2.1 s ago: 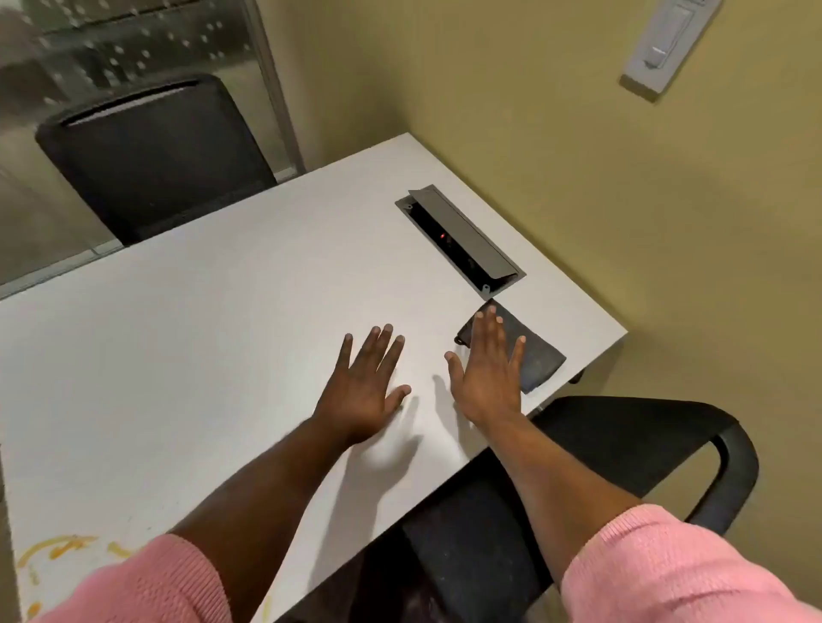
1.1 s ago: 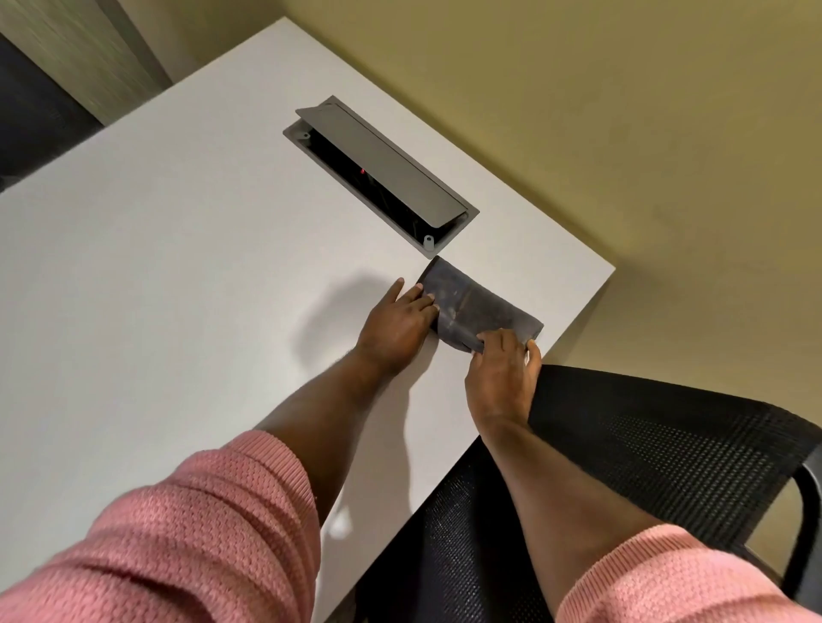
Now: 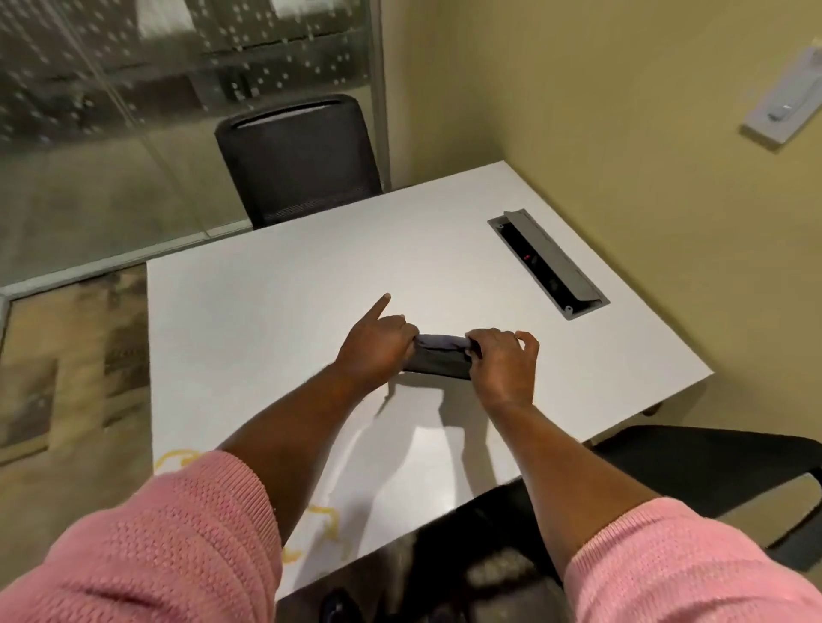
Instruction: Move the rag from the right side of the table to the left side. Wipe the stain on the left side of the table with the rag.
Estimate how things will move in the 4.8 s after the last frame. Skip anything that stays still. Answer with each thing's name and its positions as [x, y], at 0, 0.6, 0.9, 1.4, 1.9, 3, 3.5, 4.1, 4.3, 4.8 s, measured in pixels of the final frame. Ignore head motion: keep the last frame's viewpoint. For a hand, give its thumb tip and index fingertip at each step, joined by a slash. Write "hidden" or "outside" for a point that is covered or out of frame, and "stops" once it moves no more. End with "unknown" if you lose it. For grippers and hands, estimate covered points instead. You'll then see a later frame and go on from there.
dark gray and green rag: [441, 356] [264, 449] [282, 490] [317, 508] [326, 507] [311, 499] [279, 496] [252, 460] [258, 461] [234, 453]
left hand: [396, 338]/[395, 345] [231, 449]/[239, 448] [262, 534]/[267, 517] [333, 531]/[316, 493] [366, 496]/[339, 459] [346, 481]/[319, 452] [315, 476]/[284, 456] [278, 442]/[257, 419] [289, 448]/[280, 416] [257, 427]/[231, 410]
right hand: [476, 353]/[462, 344] [325, 439]/[310, 431] [329, 509]/[327, 504] [368, 523]/[359, 504] [385, 461]/[379, 433] [369, 462]/[365, 429] [333, 452]/[323, 427] [335, 455]/[322, 428] [331, 449]/[319, 423] [312, 434]/[300, 409]

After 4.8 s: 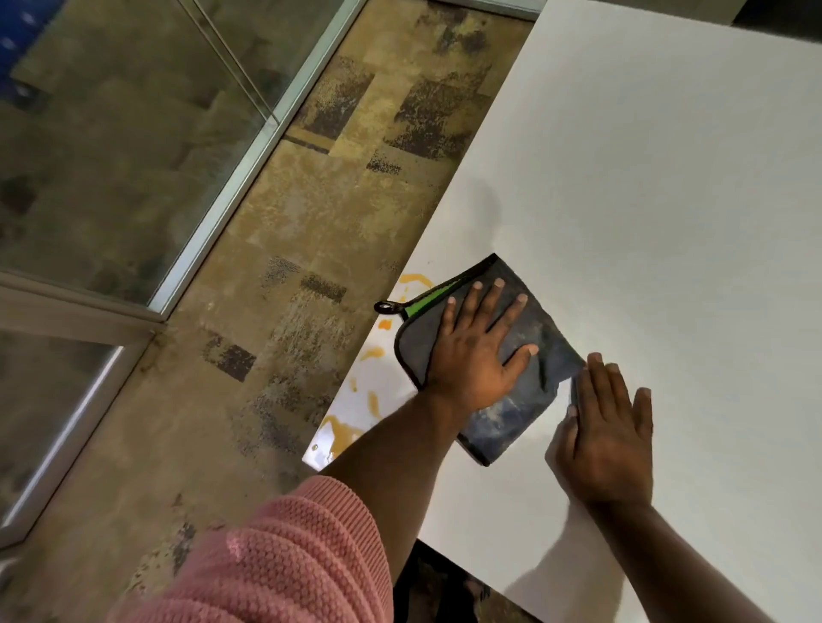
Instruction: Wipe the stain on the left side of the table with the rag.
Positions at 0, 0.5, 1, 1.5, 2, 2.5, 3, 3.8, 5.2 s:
dark gray and green rag: [487, 357] [466, 339] [457, 463] [458, 482] [455, 457] [421, 489] [407, 490] [404, 401] [444, 343]
left hand: [526, 343]/[512, 293] [502, 325]/[480, 279] [496, 440]/[475, 386] [499, 466]/[471, 411] [490, 443]/[463, 391] [447, 464]/[408, 419] [423, 455]/[379, 415] [438, 390]/[400, 345] [476, 331]/[447, 287]
right hand: [580, 418]/[589, 369] [579, 419]/[589, 367] [575, 416]/[588, 369] [537, 436]/[565, 387] [545, 452]/[562, 392] [536, 441]/[562, 391] [536, 441]/[562, 391] [537, 440]/[562, 390] [523, 384]/[533, 341]

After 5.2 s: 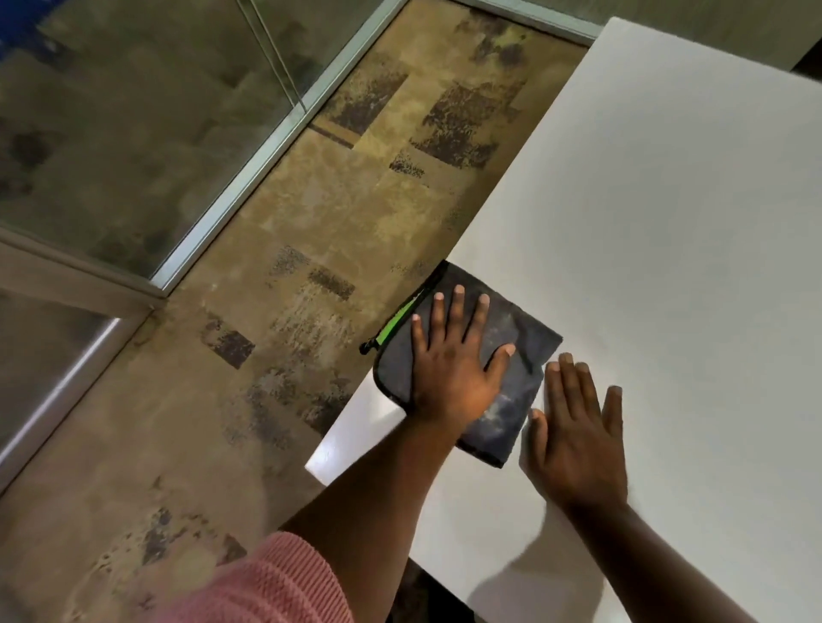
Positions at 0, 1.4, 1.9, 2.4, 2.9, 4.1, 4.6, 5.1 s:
dark gray and green rag: [466, 362] [529, 318] [425, 383] [444, 363] [424, 389] [387, 433] [364, 467] [363, 482]
left hand: [501, 354]/[475, 304] [613, 338]/[557, 259] [495, 373]/[448, 317] [487, 354]/[461, 307] [464, 363]/[443, 320] [397, 397]/[368, 361] [355, 434]/[325, 405] [347, 466]/[309, 446]
right hand: [544, 415]/[559, 370] [539, 412]/[551, 364] [545, 414]/[565, 368] [544, 415]/[564, 369] [523, 382]/[534, 339] [522, 387]/[534, 341] [446, 415]/[453, 368] [444, 419]/[450, 370]

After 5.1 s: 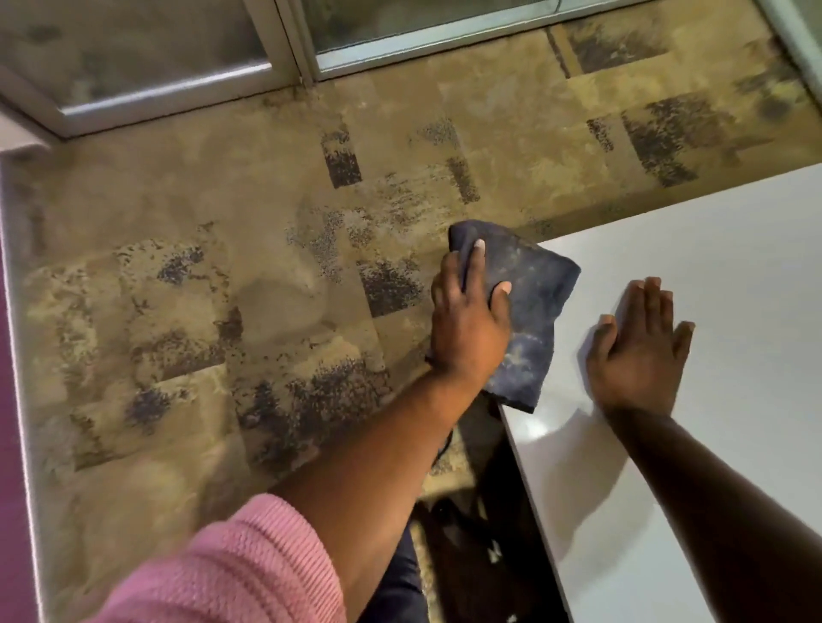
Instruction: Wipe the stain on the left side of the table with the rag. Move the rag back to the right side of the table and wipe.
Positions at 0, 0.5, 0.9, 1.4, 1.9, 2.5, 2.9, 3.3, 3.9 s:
dark gray and green rag: [505, 315] [504, 331] [523, 384] [578, 535] [498, 284] [568, 285] [572, 305] [585, 304] [583, 313]
left hand: [505, 291]/[480, 252] [503, 330]/[456, 300] [519, 372]/[469, 339] [578, 518]/[516, 471] [504, 258]/[487, 237] [622, 310]/[627, 255] [599, 336]/[589, 279] [625, 240]/[635, 220] [627, 257]/[637, 254]
right hand: [615, 320]/[644, 288] [615, 320]/[646, 285] [615, 317]/[647, 283] [609, 317]/[643, 283] [609, 315]/[645, 283] [651, 314]/[686, 280] [656, 314]/[684, 295] [668, 323]/[676, 307] [694, 336]/[698, 326]

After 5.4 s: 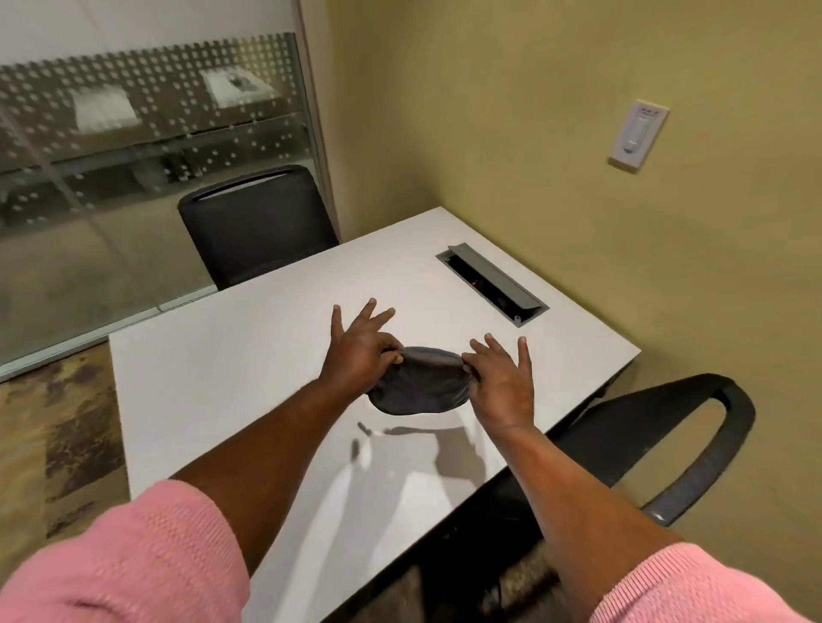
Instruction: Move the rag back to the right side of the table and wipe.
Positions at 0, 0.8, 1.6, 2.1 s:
dark gray and green rag: [423, 380] [533, 359] [553, 360] [552, 361]
left hand: [399, 351]/[403, 352] [526, 329]/[526, 331] [559, 325]/[561, 323] [555, 347]/[548, 329]
right hand: [478, 377]/[465, 361] [581, 370]/[571, 364] [598, 353]/[597, 347] [564, 360]/[583, 344]

